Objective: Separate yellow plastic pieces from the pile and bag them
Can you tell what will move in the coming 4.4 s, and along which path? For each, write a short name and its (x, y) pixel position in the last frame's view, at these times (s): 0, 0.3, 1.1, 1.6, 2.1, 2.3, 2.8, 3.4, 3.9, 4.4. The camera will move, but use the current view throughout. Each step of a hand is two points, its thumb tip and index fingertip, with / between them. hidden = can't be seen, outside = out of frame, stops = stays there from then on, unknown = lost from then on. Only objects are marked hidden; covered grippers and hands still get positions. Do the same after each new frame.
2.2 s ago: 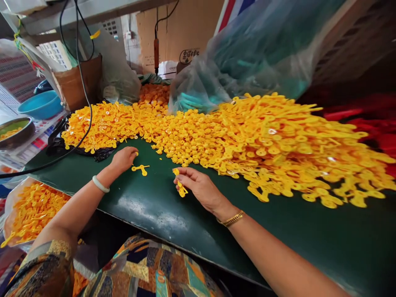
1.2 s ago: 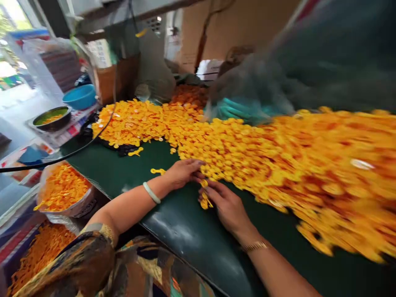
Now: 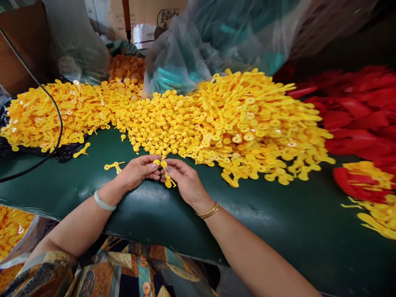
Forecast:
yellow plastic link with pin: (168, 177) (168, 177) (169, 175) (165, 172) (163, 176) (161, 167) (161, 181) (151, 182) (153, 188) hidden
yellow plastic link with pin: (114, 167) (114, 167) (114, 167) (114, 167) (114, 167) (114, 167) (114, 167) (123, 173) (142, 176) (142, 193)
left hand: (160, 165)/(161, 158) (159, 166)/(163, 159) (158, 164)/(160, 161) (160, 165)/(161, 162) (161, 167)/(162, 165) (159, 166)/(160, 163) (152, 168)/(155, 163) (115, 170)/(117, 171) (137, 167)/(138, 164) (150, 175)/(148, 166)
right hand: (166, 166)/(163, 162) (165, 167)/(163, 162) (166, 169)/(162, 162) (165, 169)/(161, 162) (163, 172)/(158, 161) (159, 176)/(156, 158) (160, 171)/(158, 165) (148, 174)/(145, 169) (150, 178)/(147, 173) (150, 181)/(148, 182)

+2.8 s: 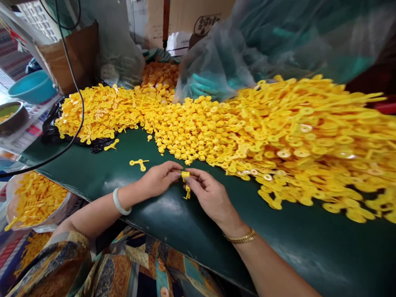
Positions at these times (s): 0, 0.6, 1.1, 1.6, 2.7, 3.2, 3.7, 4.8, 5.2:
yellow plastic link with pin: (187, 186) (176, 185) (178, 191) hidden (188, 188) (185, 186) (179, 187) hidden hidden
yellow plastic link with pin: (139, 163) (148, 171) (168, 175) (166, 193) (177, 183) (173, 187) (170, 188) hidden hidden
left hand: (179, 171)/(182, 168) (141, 168)/(142, 169) (165, 167)/(165, 164) (176, 177)/(175, 168) (178, 183)/(184, 173) (177, 187)/(181, 177) (174, 187)/(180, 177) (90, 198)/(96, 193) (118, 148)/(116, 147)
right hand: (187, 175)/(184, 169) (174, 176)/(171, 171) (176, 180)/(173, 175) (175, 184)/(173, 184) (187, 178)/(184, 169) (185, 180)/(181, 171) (179, 183)/(175, 175) (163, 187)/(159, 182) (163, 188)/(159, 186)

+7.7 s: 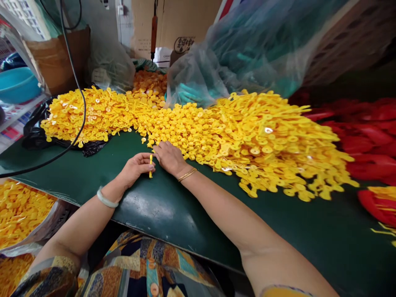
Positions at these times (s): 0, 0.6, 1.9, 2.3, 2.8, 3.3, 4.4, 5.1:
yellow plastic link with pin: (151, 165) (152, 168) (157, 173) (157, 173) (159, 177) (161, 190) (158, 189) (156, 181)
yellow plastic link with pin: hidden hidden hidden hidden hidden hidden (202, 173) (167, 174)
left hand: (155, 166)/(153, 157) (157, 167)/(156, 158) (160, 173)/(165, 164) (160, 175)/(165, 166) (162, 175)/(165, 168) (168, 185)/(167, 179) (166, 184)/(166, 179) (161, 171)/(161, 168)
right hand: (155, 153)/(155, 152) (162, 168)/(156, 164) (163, 167)/(160, 164) (163, 168)/(160, 164) (162, 167)/(159, 165) (226, 176)/(226, 176) (205, 179)/(199, 177) (169, 177)/(171, 178)

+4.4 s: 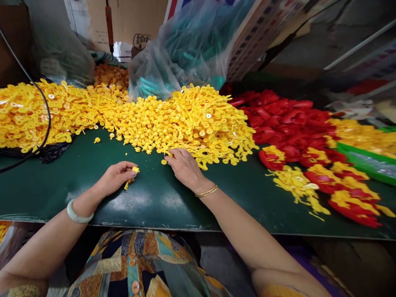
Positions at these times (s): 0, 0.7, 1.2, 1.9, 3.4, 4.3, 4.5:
yellow plastic link with pin: (167, 157) (138, 163) (136, 168) (140, 172) stops
left hand: (138, 173)/(137, 168) (131, 161)/(132, 158) (131, 162)/(133, 159) (131, 163)/(135, 160) (132, 163)/(134, 161) stops
right hand: (170, 161)/(165, 161) (140, 165)/(141, 166) (136, 167)/(137, 165) (139, 165)/(136, 160) (138, 167)/(135, 159) (138, 166)/(133, 161) (139, 167)/(132, 164)

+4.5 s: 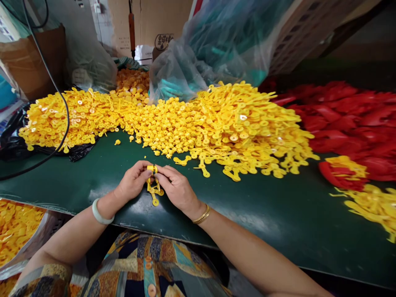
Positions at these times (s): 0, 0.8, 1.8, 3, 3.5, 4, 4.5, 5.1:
yellow plastic link with pin: (155, 196) (155, 197) (154, 193) (167, 194) (166, 187) (165, 189) (165, 182) (169, 175)
yellow plastic link with pin: hidden hidden hidden hidden hidden hidden (130, 156) (156, 167)
right hand: (157, 173)/(150, 169) (157, 173)/(151, 172) (159, 192)/(154, 182) (160, 183)/(160, 187) (158, 179)/(158, 179) (157, 181)/(157, 180) (161, 176)/(158, 172) (164, 170)/(162, 166)

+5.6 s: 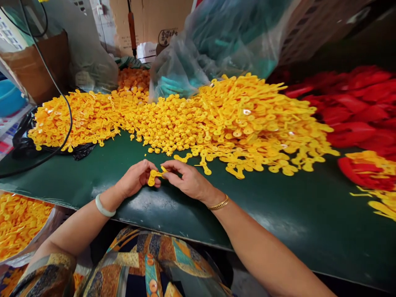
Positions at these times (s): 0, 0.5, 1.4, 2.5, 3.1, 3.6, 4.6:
yellow plastic link with pin: (165, 170) (170, 171) (172, 172) (169, 174) stops
yellow plastic link with pin: (153, 177) (151, 176) (154, 160) (152, 167) (152, 167) (151, 171) (151, 171)
left hand: (150, 164)/(156, 170) (153, 170)/(155, 163) (159, 161)/(157, 158) (161, 170)/(160, 166) (162, 167)/(160, 165) (162, 166)/(160, 163) (161, 166)/(160, 161)
right hand: (164, 174)/(161, 168) (166, 166)/(164, 159) (169, 165)/(167, 160) (165, 169)/(161, 164) (163, 169)/(158, 168) (165, 167)/(160, 164) (166, 166)/(161, 163)

